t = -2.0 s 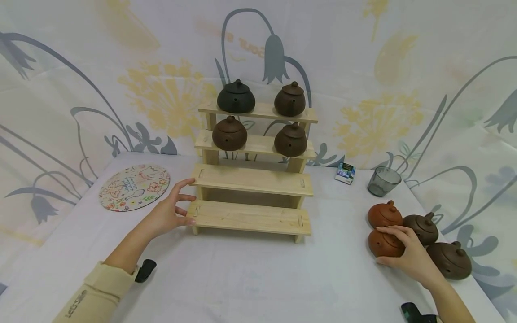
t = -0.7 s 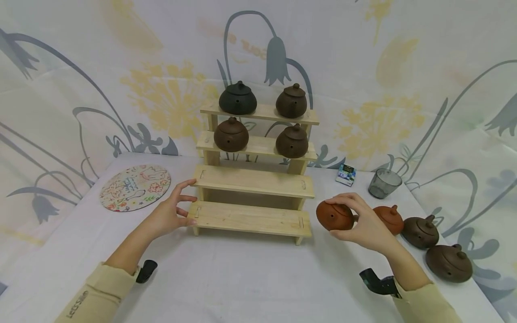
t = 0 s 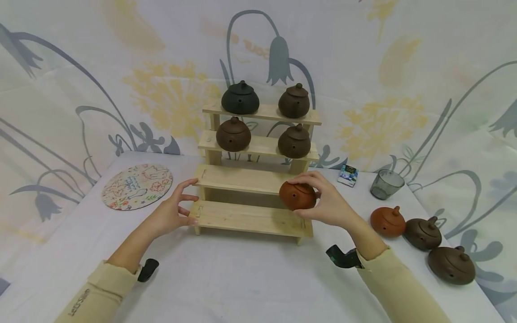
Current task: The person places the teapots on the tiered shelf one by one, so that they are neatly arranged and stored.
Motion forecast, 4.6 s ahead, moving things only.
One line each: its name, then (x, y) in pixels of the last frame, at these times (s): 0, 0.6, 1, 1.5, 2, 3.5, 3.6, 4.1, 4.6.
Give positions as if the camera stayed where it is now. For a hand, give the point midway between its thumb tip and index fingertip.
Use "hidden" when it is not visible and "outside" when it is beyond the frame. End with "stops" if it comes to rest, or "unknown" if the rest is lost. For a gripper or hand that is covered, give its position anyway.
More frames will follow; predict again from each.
red clay teapot: (297, 195) (256, 181) (234, 181) (228, 178) stops
right hand: (294, 196) (252, 183) (230, 183) (225, 182) (233, 182) (317, 210) (321, 212) (348, 218) (374, 222)

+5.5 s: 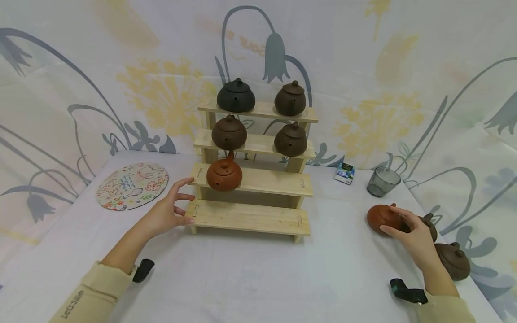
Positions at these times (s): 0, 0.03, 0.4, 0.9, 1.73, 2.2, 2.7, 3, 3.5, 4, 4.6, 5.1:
red clay teapot: (385, 220) (385, 220) (384, 219) (375, 221) (355, 207) (340, 194) (317, 184) (306, 181) (294, 183) (286, 177) stops
right hand: (387, 212) (386, 212) (382, 210) (374, 215) (356, 204) (341, 192) (318, 183) (306, 180) (294, 181) (287, 174) (312, 180) (338, 192)

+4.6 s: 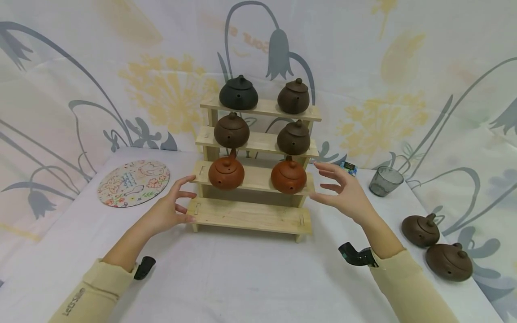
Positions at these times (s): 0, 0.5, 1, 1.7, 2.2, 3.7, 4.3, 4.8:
large brown clay teapot: (449, 262) (449, 262) (449, 262) (449, 262) (449, 262) (435, 254) (393, 234) (360, 225)
right hand: (315, 179) (341, 191) (367, 202) (416, 220) (444, 232) (430, 239) (386, 227) (354, 220)

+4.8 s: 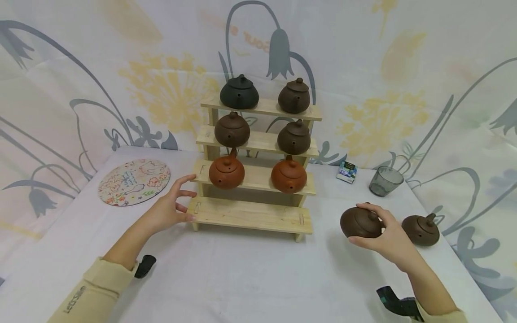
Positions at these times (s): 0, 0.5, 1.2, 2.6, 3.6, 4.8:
large brown clay teapot: (360, 224) (332, 222) (291, 223) (230, 215) (221, 211) (221, 211)
right hand: (354, 219) (326, 219) (284, 222) (225, 214) (256, 219) (356, 213)

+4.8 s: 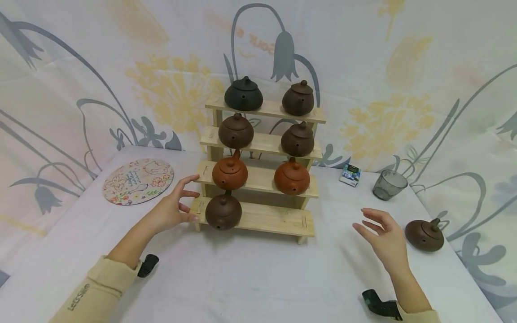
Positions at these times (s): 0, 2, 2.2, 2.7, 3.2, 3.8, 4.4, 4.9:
small brown clay teapot: (424, 235) hidden (402, 231) (370, 225) (342, 223) (308, 230) (287, 222) (287, 221)

